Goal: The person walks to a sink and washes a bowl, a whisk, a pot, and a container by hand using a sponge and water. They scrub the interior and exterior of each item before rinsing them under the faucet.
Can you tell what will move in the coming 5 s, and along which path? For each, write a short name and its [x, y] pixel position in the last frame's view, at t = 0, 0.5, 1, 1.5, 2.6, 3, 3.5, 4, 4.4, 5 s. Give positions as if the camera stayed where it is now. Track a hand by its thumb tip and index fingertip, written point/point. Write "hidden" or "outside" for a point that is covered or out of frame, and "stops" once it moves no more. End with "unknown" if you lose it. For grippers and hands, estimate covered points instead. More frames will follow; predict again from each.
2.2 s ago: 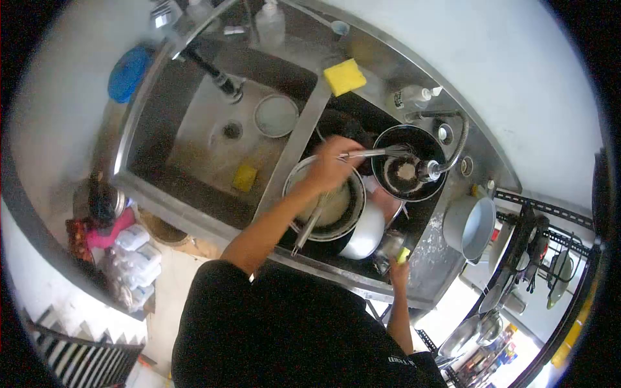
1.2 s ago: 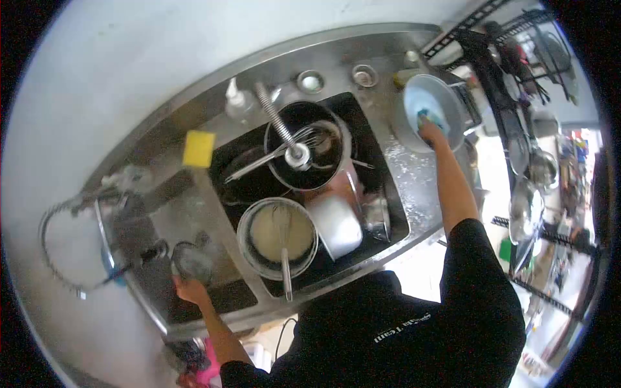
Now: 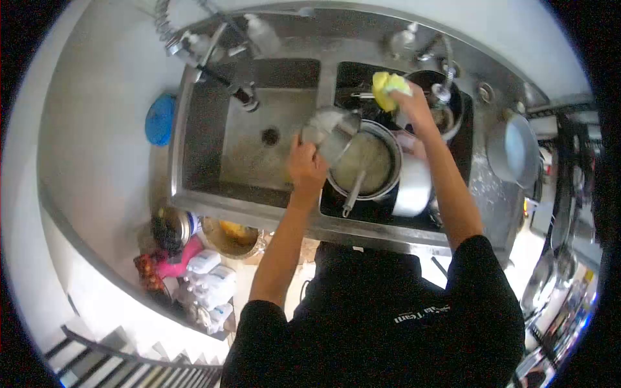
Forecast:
small steel bowl: [331, 134] [410, 120] [374, 126] [332, 138] [287, 157] [253, 158] [273, 170] [276, 174] stops
large steel whisk: [360, 178] [360, 178] [360, 178] [360, 178] [360, 178] [360, 178] [360, 178] [362, 176] [376, 161] [381, 171]
flat yellow sponge: [385, 90] [406, 98] [371, 136] [344, 165] [254, 128] [362, 105] [469, 187] [445, 166] [372, 141] [373, 144]
crumpled yellow-green scrubber: [399, 87] [429, 120] hidden hidden [240, 118] [361, 93] [475, 178] [453, 161] [378, 127] [379, 127]
left hand: [312, 151]/[309, 156] [381, 102]/[377, 110] [342, 107]/[336, 116] [310, 119]/[304, 123] [257, 133]/[274, 132] [227, 162]/[239, 154] [278, 168]/[271, 162] [369, 179]/[365, 166] [386, 178]/[386, 153] [386, 178]/[387, 178]
right hand: [389, 92]/[389, 82] [422, 126]/[439, 104] [355, 142]/[348, 126] [344, 177]/[332, 159] [257, 148]/[257, 128] [354, 119]/[353, 98] [462, 189]/[470, 176] [441, 170]/[446, 159] [387, 143]/[386, 133] [398, 132]/[394, 125]

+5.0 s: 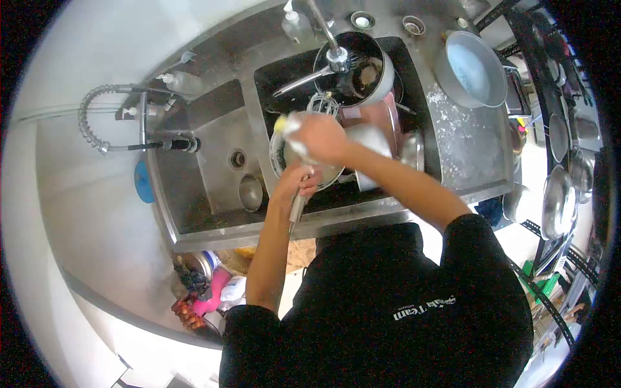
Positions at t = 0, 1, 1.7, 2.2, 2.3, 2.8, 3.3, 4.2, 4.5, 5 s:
large steel whisk: [310, 161] [290, 128] [292, 178] [276, 157] [283, 154] [278, 148] [262, 146] [260, 121] [252, 133] [250, 140]
flat yellow sponge: [293, 140] [285, 149] [283, 134] [278, 123] [264, 143] [294, 132] [308, 151] [301, 153] [302, 128] [280, 142]
crumpled yellow-green scrubber: [285, 124] [273, 124] [260, 106] [267, 93] [257, 133] hidden hidden [292, 114] [323, 81] [296, 87]
left hand: [314, 167]/[316, 166] [299, 165]/[293, 157] [304, 172]/[303, 170] [278, 166]/[273, 155] [282, 167]/[278, 157] [263, 154]/[258, 141] [249, 129]/[242, 128] [245, 115]/[265, 108] [230, 122]/[247, 123] [224, 112]/[241, 127]
right hand: [307, 118]/[300, 114] [288, 134]/[281, 128] [280, 127]/[269, 123] [283, 113]/[272, 105] [281, 132]/[271, 125] [291, 125]/[289, 121] [296, 157]/[299, 146] [303, 141]/[298, 129] [320, 105]/[316, 93] [274, 127]/[267, 119]

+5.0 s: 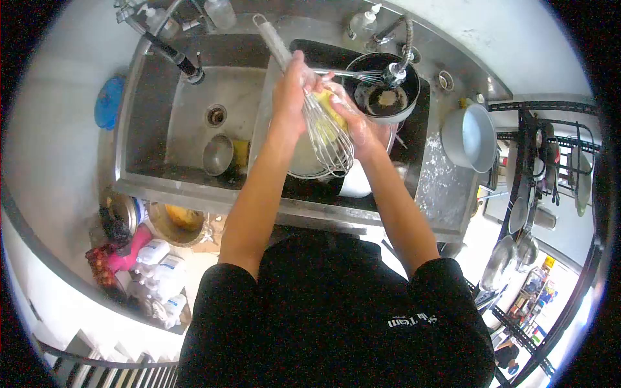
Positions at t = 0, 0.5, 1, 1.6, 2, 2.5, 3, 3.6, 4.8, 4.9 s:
large steel whisk: [307, 95] [301, 94] [287, 80] [291, 78] [299, 83] [319, 87] [307, 88] [287, 90] [300, 104] [297, 100]
flat yellow sponge: [328, 113] [339, 96] [356, 132] [353, 127] [345, 143] [340, 143] [339, 136] [355, 135] [340, 136] [343, 135]
crumpled yellow-green scrubber: [378, 77] [354, 68] [357, 112] [350, 120] [347, 124] [364, 176] [347, 173] [347, 119] [340, 169] [338, 167]
left hand: [297, 53]/[303, 78] [300, 49]/[298, 72] [284, 46]/[287, 62] [303, 49]/[302, 69] [309, 54]/[309, 78] [348, 73]/[338, 83] [335, 69]/[327, 83] [310, 62]/[303, 78] [332, 84]/[331, 97] [326, 80]/[327, 94]
right hand: [335, 97]/[324, 86] [351, 100]/[353, 77] [354, 145]/[349, 125] [361, 142]/[355, 119] [350, 166]/[347, 156] [352, 135]/[342, 143] [341, 139]/[334, 139] [361, 148]/[359, 129] [337, 130]/[331, 132] [342, 134]/[332, 135]

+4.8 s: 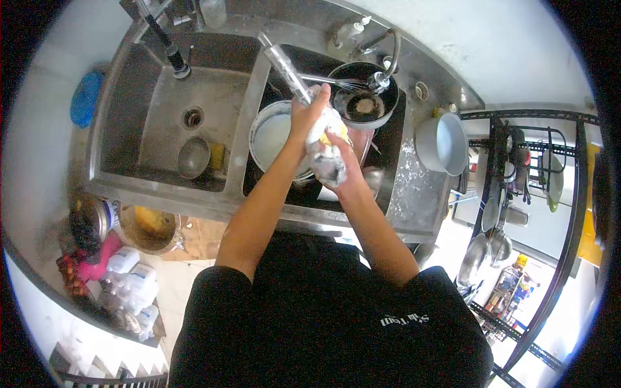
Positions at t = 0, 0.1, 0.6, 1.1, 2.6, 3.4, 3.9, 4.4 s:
large steel whisk: [306, 100] [304, 95] [258, 78] [308, 95] [203, 144] [184, 111] stops
large steel pot: [287, 141] [287, 141] [287, 141] [287, 141] [287, 141] [293, 139] [319, 130] [328, 93]
flat yellow sponge: [330, 137] [332, 137] [340, 123] [338, 102] [357, 195] [332, 149] [360, 162] [379, 171]
crumpled yellow-green scrubber: [329, 168] [325, 167] [377, 147] [348, 91] [363, 168] [349, 131] [379, 151] [393, 165]
left hand: [325, 87]/[322, 100] [321, 83]/[319, 97] [253, 52]/[265, 70] [309, 76]/[318, 88] [207, 146]/[201, 137] [262, 126]/[255, 115] [289, 126]/[284, 109] [291, 121]/[292, 116]
right hand: [328, 131]/[321, 133] [331, 135]/[321, 136] [374, 145]/[366, 143] [324, 105]/[328, 94] [360, 170]/[360, 158] [339, 143]/[357, 121] [367, 157]/[382, 144] [386, 168]/[397, 156]

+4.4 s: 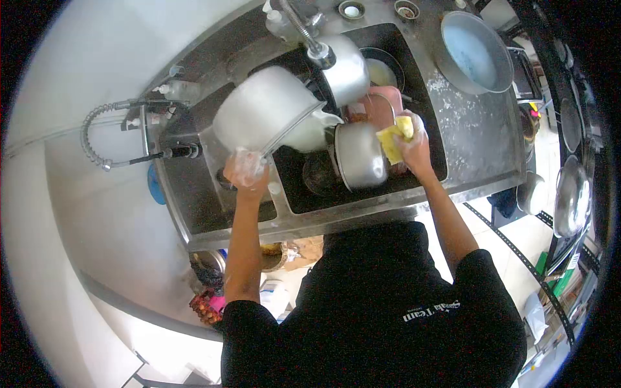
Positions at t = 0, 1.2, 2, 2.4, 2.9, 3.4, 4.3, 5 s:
large steel pot: [269, 116] [262, 167] [263, 157] [256, 155] [257, 152] [242, 150] [254, 170] [252, 160]
flat yellow sponge: [391, 143] [252, 162] [269, 182] [257, 139] [255, 188] [248, 188] [268, 200] [245, 199]
left hand: [261, 158]/[256, 156] [227, 189]/[222, 178] [225, 173]/[218, 164] [222, 172]/[213, 160] [224, 172]/[216, 161] [212, 172]/[203, 160] [221, 184]/[214, 179] [221, 176]/[213, 175]
right hand: [399, 134]/[403, 113] [259, 160]/[262, 156] [277, 183]/[280, 180] [271, 148]/[275, 141] [257, 195]/[261, 187] [255, 187]/[252, 173] [267, 204]/[266, 198] [259, 205]/[259, 198]

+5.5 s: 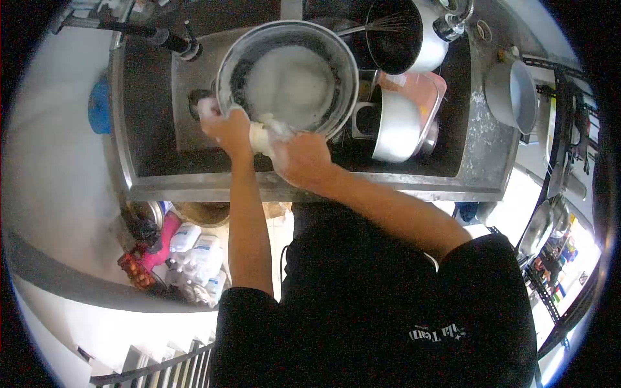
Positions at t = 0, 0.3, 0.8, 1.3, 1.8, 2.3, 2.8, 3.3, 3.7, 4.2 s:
large steel pot: [287, 84] [291, 86] [296, 93] [306, 102] [281, 112] [280, 116] [295, 109] [282, 112] [270, 114] [366, 60]
flat yellow sponge: [262, 138] [319, 118] [335, 87] [333, 147] [271, 165] [255, 114] [289, 148] [268, 156] [288, 164] outside
left hand: [230, 105]/[223, 98] [232, 96]/[228, 90] [242, 108]/[238, 103] [249, 97]/[242, 103] [230, 125]/[222, 127] [227, 118]/[219, 109] [236, 116]/[231, 110] [222, 125]/[217, 122] [215, 117]/[210, 123] [330, 63]/[326, 52]
right hand: [281, 153]/[284, 148] [334, 124]/[331, 116] [345, 110]/[344, 101] [349, 148]/[344, 141] [288, 166]/[284, 156] [280, 127]/[269, 96] [290, 155]/[296, 149] [281, 161]/[280, 153] [312, 162]/[300, 160] [369, 36]/[368, 24]

